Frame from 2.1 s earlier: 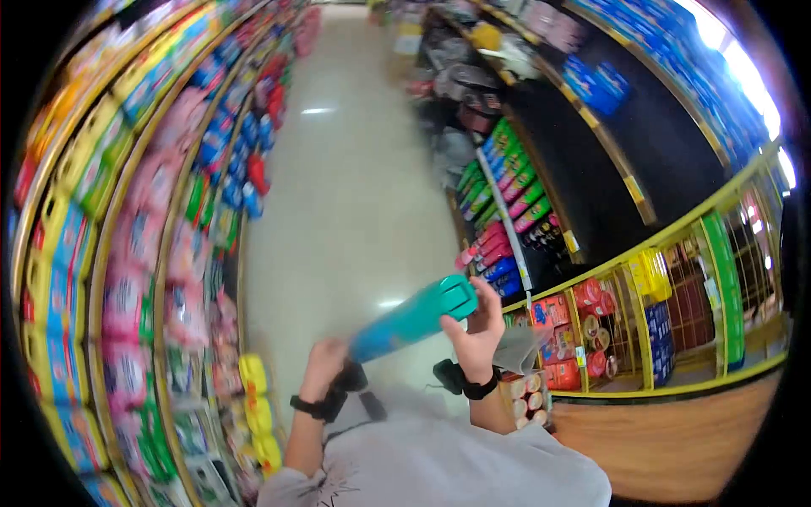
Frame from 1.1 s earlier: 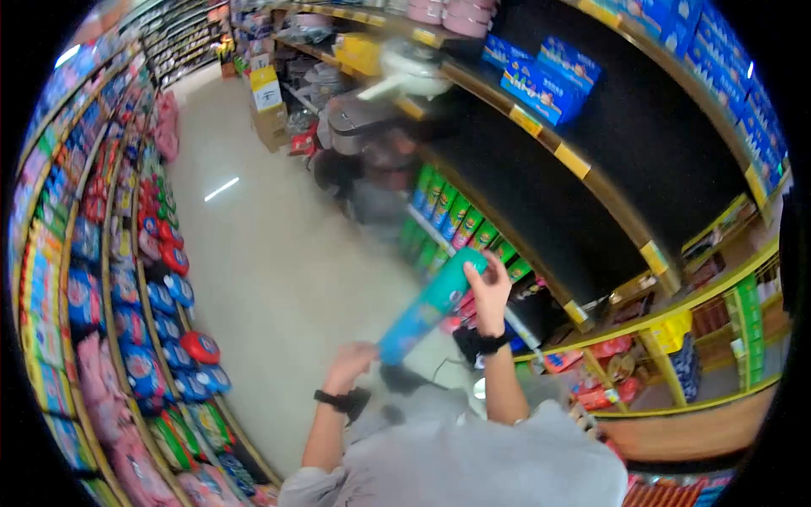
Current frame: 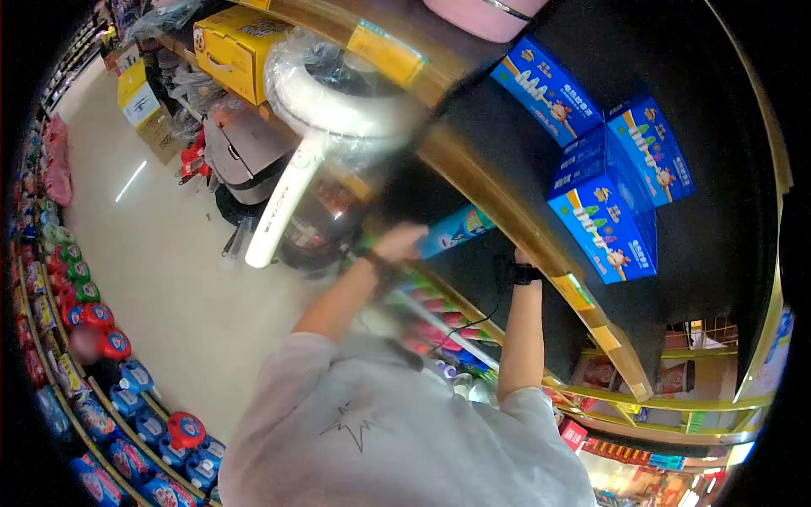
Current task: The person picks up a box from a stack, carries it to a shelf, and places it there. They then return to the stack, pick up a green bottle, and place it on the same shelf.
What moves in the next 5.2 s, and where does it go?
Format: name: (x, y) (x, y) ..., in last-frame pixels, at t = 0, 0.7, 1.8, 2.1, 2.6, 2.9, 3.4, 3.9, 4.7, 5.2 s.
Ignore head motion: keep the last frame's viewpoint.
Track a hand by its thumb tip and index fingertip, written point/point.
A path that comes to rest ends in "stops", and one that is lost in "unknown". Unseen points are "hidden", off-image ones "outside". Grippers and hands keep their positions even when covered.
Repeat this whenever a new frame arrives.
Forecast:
teal and blue aerosol can: (461, 227) (440, 195) hidden hidden hidden hidden hidden hidden hidden hidden
left hand: (428, 230)/(423, 237) (428, 187)/(434, 184) (512, 367)/(511, 371) (513, 455)/(509, 457) (529, 500)/(524, 502) outside outside outside outside outside
right hand: (526, 216)/(534, 208) (496, 190)/(502, 187) (521, 413)/(526, 407) (521, 497)/(524, 493) outside outside outside outside outside outside

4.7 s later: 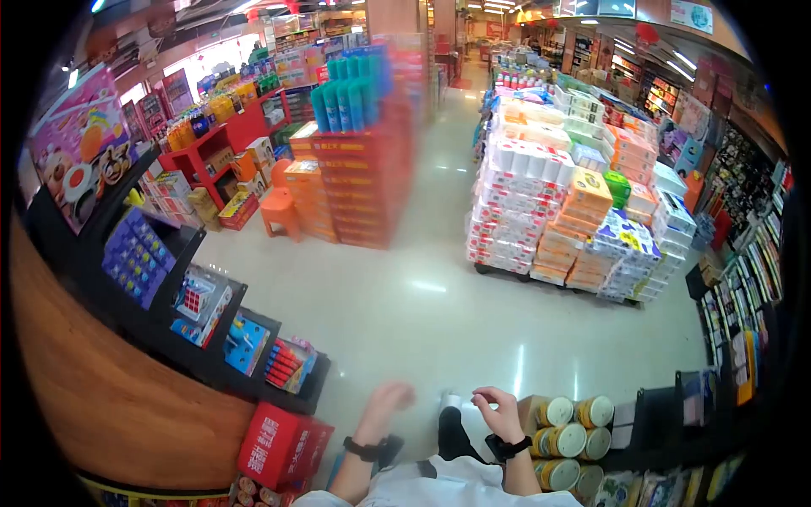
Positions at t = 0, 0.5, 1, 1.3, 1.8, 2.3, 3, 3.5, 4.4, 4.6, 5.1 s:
teal and blue aerosol can: hidden (356, 108) (356, 108) (356, 108) (356, 108) (356, 108) (357, 112) (365, 116) (440, 176) (462, 187) (520, 231)
left hand: (402, 388)/(411, 390) (423, 240)/(430, 242) (368, 170)/(373, 173) (356, 157)/(360, 159) (350, 131)/(353, 133) (351, 124)/(353, 126) (351, 131)/(354, 134) (365, 130)/(370, 131) (438, 187)/(436, 196) (456, 200)/(452, 207) (515, 239)/(508, 246)
right hand: (477, 397)/(477, 393) (484, 249)/(482, 249) (413, 171)/(413, 173) (394, 155)/(395, 156) (387, 113)/(387, 113) (357, 86)/(360, 79) (343, 95)/(350, 83) (350, 95)/(357, 85) (424, 138)/(436, 132) (448, 145)/(460, 141) (520, 187)/(536, 188)

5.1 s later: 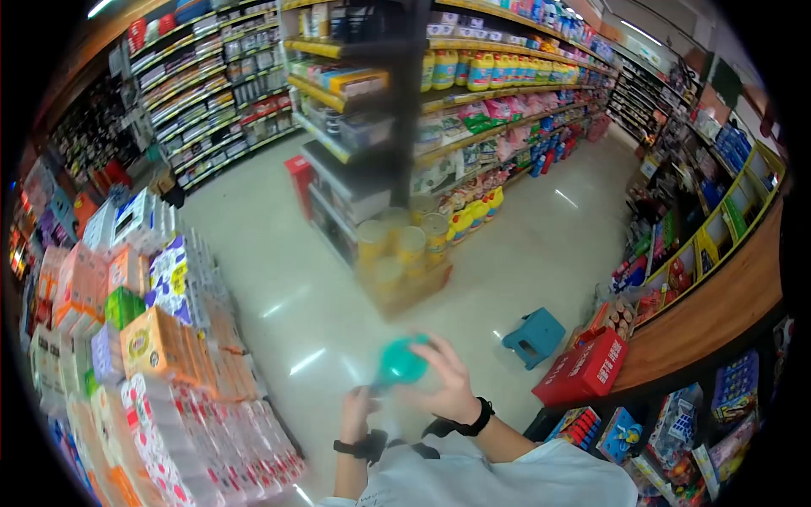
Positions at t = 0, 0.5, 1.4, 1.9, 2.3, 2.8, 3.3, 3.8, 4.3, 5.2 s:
teal and blue aerosol can: (398, 366) (494, 234) (559, 146) (586, 146) (611, 144) (633, 149) (652, 159) (670, 167) (681, 176) (691, 206)
left hand: (367, 387)/(375, 391) (442, 272)/(446, 280) (526, 175)/(527, 182) (553, 165)/(553, 171) (585, 158)/(585, 163) (609, 158)/(609, 161) (631, 166)/(629, 168) (650, 173)/(649, 175) (669, 188)/(666, 190) (687, 214)/(686, 216)
right hand: (397, 385)/(410, 343) (509, 226)/(525, 200) (562, 137)/(574, 130) (590, 138)/(599, 135) (613, 141)/(622, 139) (637, 153)/(645, 153) (656, 163)/(663, 165) (674, 171)/(680, 175) (686, 179)/(691, 182) (700, 212)/(703, 214)

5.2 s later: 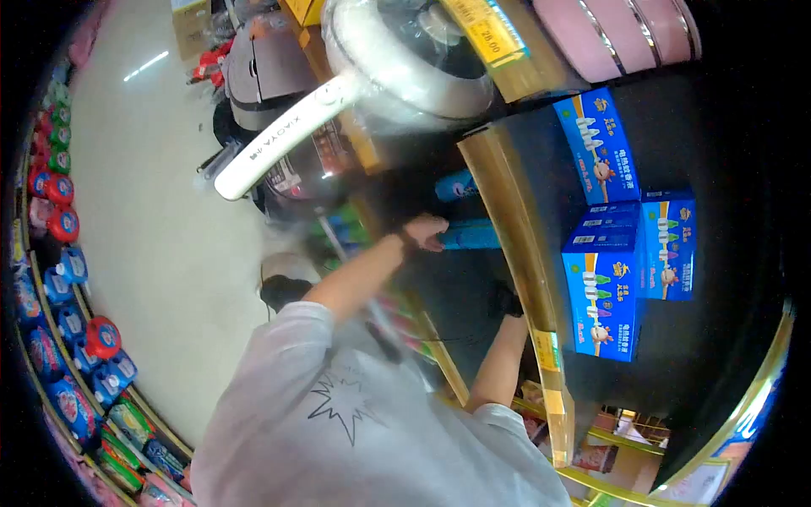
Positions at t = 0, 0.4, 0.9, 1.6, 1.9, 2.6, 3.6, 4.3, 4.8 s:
teal and blue aerosol can: (474, 234) (480, 219) (474, 213) hidden hidden (524, 394) hidden hidden hidden
left hand: (448, 228)/(446, 233) (458, 237)/(454, 231) (453, 235)/(447, 227) (446, 221)/(452, 228) (454, 294)/(454, 303) (410, 491)/(403, 493) outside outside outside
right hand: (523, 254)/(536, 249) (522, 241)/(534, 237) (523, 236)/(533, 232) (521, 242)/(529, 238) (478, 339)/(493, 337) outside outside outside outside

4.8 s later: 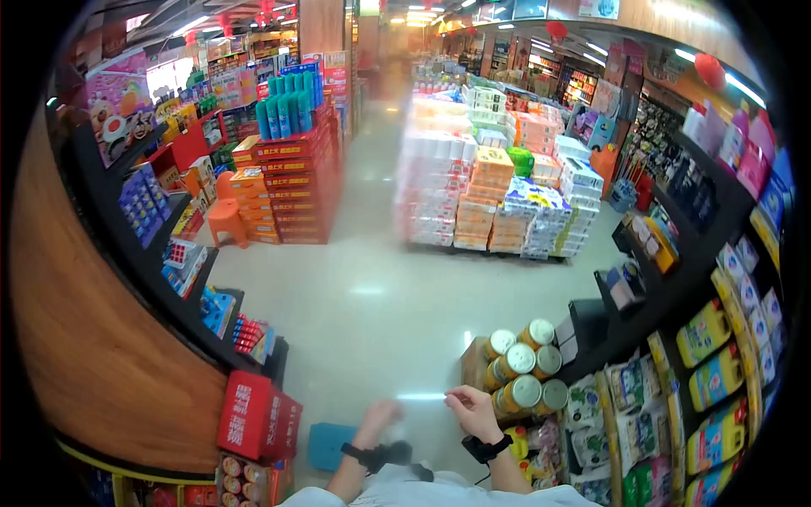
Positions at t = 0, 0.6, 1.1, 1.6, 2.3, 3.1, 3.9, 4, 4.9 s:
teal and blue aerosol can: hidden hidden hidden (284, 115) (284, 115) (284, 115) (284, 116) (285, 116) (304, 122)
left hand: (393, 404)/(402, 406) (369, 309)/(375, 312) (373, 228)/(378, 231) (331, 199)/(335, 202) (281, 174)/(285, 175) (267, 146)/(270, 147) (282, 138)/(283, 138) (283, 138)/(284, 138) (300, 136)/(303, 141)
right hand: (449, 398)/(449, 394) (420, 278)/(418, 278) (408, 203)/(406, 207) (359, 181)/(358, 182) (310, 149)/(309, 149) (284, 105)/(285, 101) (276, 104)/(282, 95) (277, 103)/(282, 94) (298, 108)/(305, 99)

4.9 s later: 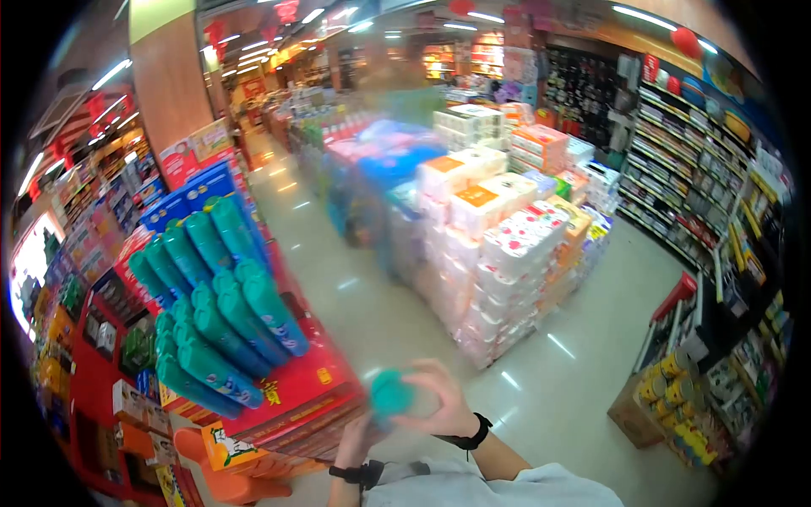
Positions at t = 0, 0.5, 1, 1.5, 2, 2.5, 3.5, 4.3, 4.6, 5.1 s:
teal and blue aerosol can: (387, 399) (562, 392) (656, 373) (704, 396) (739, 426) hidden hidden hidden hidden hidden
left hand: (369, 413)/(380, 413) (516, 393)/(511, 404) (621, 377)/(613, 389) (679, 391)/(669, 401) (722, 416)/(714, 425) (736, 429)/(729, 436) unknown
right hand: (395, 415)/(403, 375) (588, 398)/(614, 370) (676, 360)/(692, 350) (720, 385)/(734, 383) unknown

